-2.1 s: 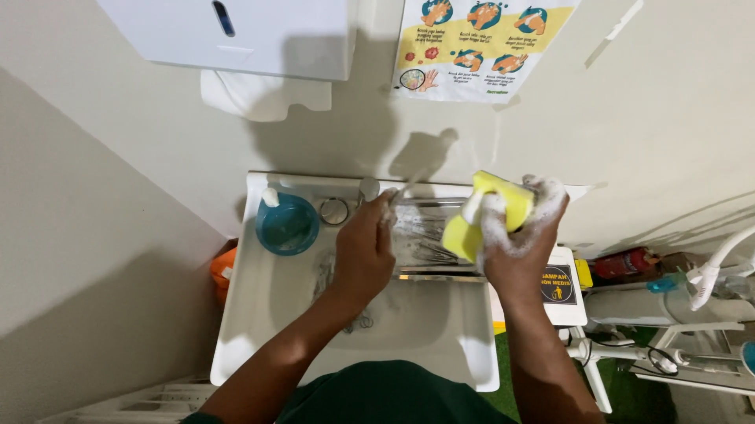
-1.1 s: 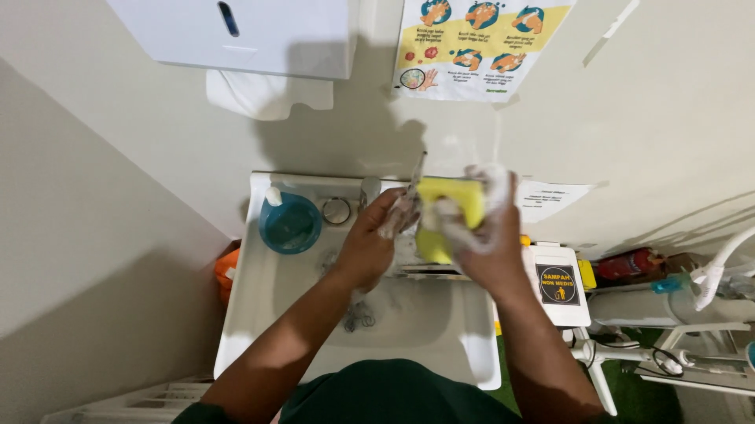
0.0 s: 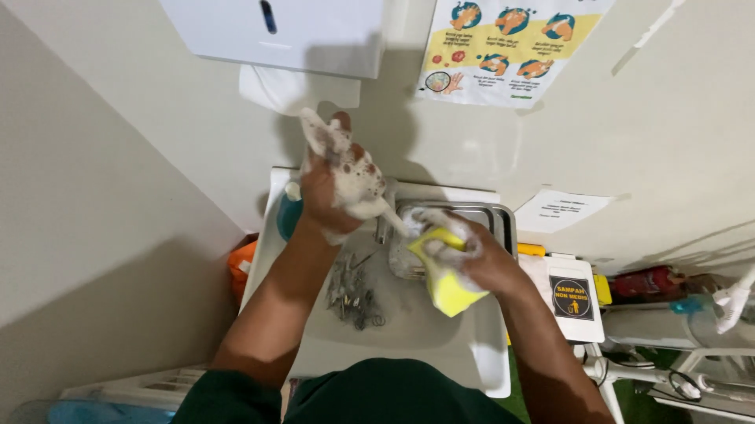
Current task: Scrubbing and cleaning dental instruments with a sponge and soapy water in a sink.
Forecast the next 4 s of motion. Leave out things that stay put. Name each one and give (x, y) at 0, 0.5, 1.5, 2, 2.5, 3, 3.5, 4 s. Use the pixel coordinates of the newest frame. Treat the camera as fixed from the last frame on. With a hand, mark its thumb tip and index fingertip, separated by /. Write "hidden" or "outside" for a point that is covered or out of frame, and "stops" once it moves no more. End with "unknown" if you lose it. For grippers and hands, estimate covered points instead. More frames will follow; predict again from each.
yellow sponge: (448, 273) (422, 284) (421, 295) (419, 295) (414, 287) (453, 269) (461, 254) (446, 214)
steel dental forceps: (380, 206) (424, 176) (436, 195) (441, 196) (416, 189) (405, 185) (407, 185) (408, 229)
left hand: (329, 134)/(360, 135) (432, 204)/(449, 194) (428, 216)/(446, 200) (428, 217)/(440, 200) (412, 214)/(421, 200) (397, 206)/(412, 194) (394, 204)/(409, 194) (405, 238)/(413, 235)
right hand: (431, 253)/(419, 217) (428, 237)/(418, 222) (424, 258)/(418, 244) (426, 258)/(420, 251) (423, 254)/(414, 248) (445, 232)/(439, 199) (457, 218)/(458, 197) (411, 220)/(456, 201)

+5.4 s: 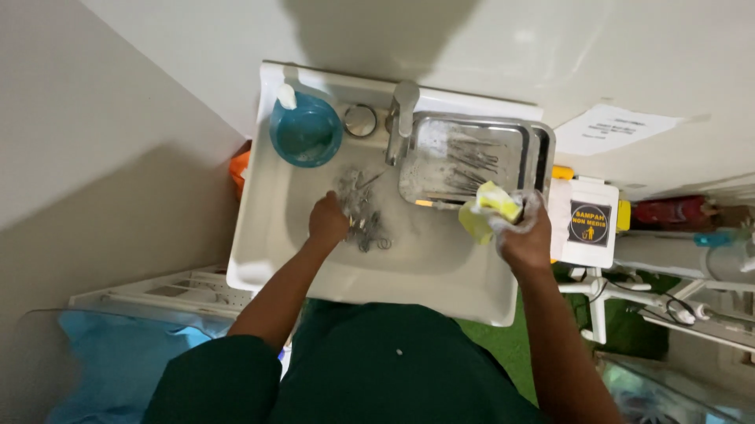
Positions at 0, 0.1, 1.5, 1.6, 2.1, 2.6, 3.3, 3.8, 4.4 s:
yellow sponge: (488, 210) (493, 207) (512, 238) (497, 237) (477, 245) (471, 232) (440, 242) (424, 215) (428, 222)
left hand: (340, 216)/(333, 202) (351, 213)/(346, 198) (423, 185)/(428, 170) (429, 191)/(436, 169) (455, 168)/(462, 135) (462, 156)/(472, 126) (456, 157)/(461, 133) (455, 158)/(473, 151) (450, 154)/(457, 146)
right hand: (490, 215)/(507, 201) (495, 216)/(511, 199) (531, 235)/(543, 222) (511, 237)/(520, 226) (490, 241)/(499, 229) (483, 228)/(492, 218) (455, 229)/(450, 228) (430, 193)/(422, 195) (436, 198)/(425, 200)

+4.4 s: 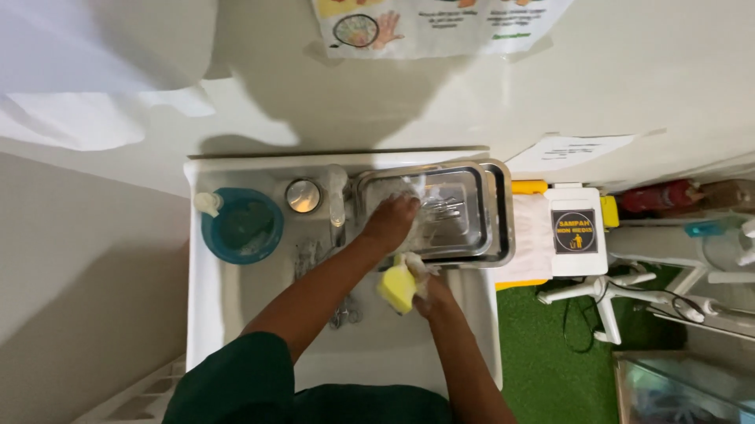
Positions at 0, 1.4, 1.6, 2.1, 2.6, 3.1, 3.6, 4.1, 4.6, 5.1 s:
yellow sponge: (400, 286) (420, 295) (429, 294) (511, 255) (428, 291) (432, 275) (426, 290) (470, 290) (488, 273) (439, 310)
thin hooked dental probe: hidden (411, 193) (410, 203) (418, 226) (371, 210) (366, 194) (375, 192) (378, 206) (353, 180) (305, 205)
left hand: (408, 213)/(413, 204) (409, 205)/(413, 189) (403, 208)/(419, 189) (408, 215)/(431, 193) (364, 218)/(390, 190) (352, 213)/(386, 184) (360, 203)/(389, 177) (371, 198)/(400, 176) (315, 125)/(367, 150) (240, 148)/(301, 178)
right hand: (402, 261)/(393, 263) (429, 309)/(440, 275) (449, 295)/(441, 284) (515, 285)/(534, 237) (434, 320)/(428, 275) (445, 305)/(432, 256) (435, 314)/(410, 278) (475, 324)/(447, 270) (472, 282)/(480, 226) (432, 312)/(433, 275)

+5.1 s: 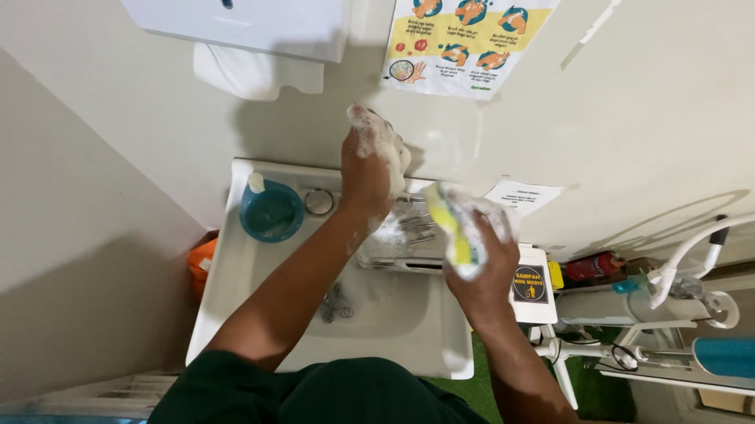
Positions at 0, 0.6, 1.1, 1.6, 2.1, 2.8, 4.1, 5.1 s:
yellow sponge: (454, 228) (440, 239) (450, 224) (422, 241) (439, 226) (436, 216) (386, 217) (387, 228)
thin hooked dental probe: (383, 153) (384, 160) (387, 163) (383, 187) (405, 217) (397, 216) (369, 233) (347, 209)
left hand: (361, 112)/(384, 138) (364, 120)/(387, 147) (366, 119)/(383, 143) (388, 178)/(403, 180) (396, 237)/(408, 221) (389, 240)/(399, 216) (366, 235)/(380, 224) (342, 189)/(354, 184)
right hand: (448, 235)/(454, 200) (438, 255)/(436, 222) (443, 228)/(445, 207) (422, 244)/(423, 214) (429, 236)/(438, 208) (437, 230)/(443, 209) (396, 246)/(398, 204) (396, 259)/(387, 219)

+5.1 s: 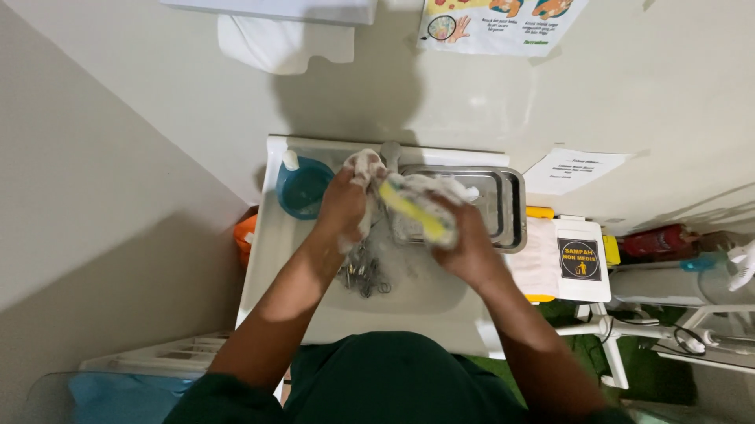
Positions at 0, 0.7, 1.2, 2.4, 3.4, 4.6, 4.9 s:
yellow sponge: (415, 210) (433, 236) (425, 234) (482, 259) (486, 237) (514, 233) (508, 231)
thin hooked dental probe: (373, 188) (367, 191) (365, 181) (350, 246) hidden hidden hidden
left hand: (367, 167)/(380, 161) (345, 140)/(356, 134) (333, 139)/(343, 136) (354, 263)/(350, 248) (351, 263)/(342, 247) (426, 231)/(421, 215) (431, 220)/(431, 208)
right hand: (425, 243)/(415, 200) (429, 257)/(414, 225) (437, 244)/(408, 213) (482, 268)/(477, 252) (484, 244)/(480, 229) (514, 237)/(508, 227) (504, 240)/(501, 227)

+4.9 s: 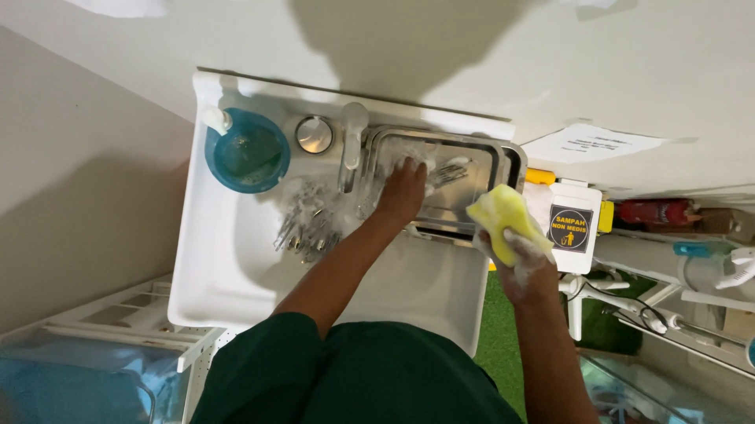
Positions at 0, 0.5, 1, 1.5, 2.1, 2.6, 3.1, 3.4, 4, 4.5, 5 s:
yellow sponge: (507, 221) (475, 215) (361, 230) (313, 234) (276, 252) (277, 251) (352, 241) (409, 211) (268, 176) (256, 144) (256, 154)
left hand: (419, 184)/(420, 168) (410, 205)/(404, 185) (340, 230)/(343, 221) (289, 224)/(286, 214) (254, 246)/(246, 229) (256, 244)/(249, 229) (325, 239)/(320, 213) (379, 212)/(372, 193) (249, 202)/(232, 190) (244, 158)/(210, 145) (341, 227)/(329, 214)
right hand: (501, 233)/(499, 213) (493, 212)/(489, 212) (401, 166)/(389, 172) (374, 176)/(361, 182) (362, 187)/(346, 187) (398, 182)/(390, 176) (462, 212)/(473, 207) (478, 222)/(488, 217) (364, 203)/(364, 187) (449, 189)/(447, 182) (493, 189)/(520, 181)

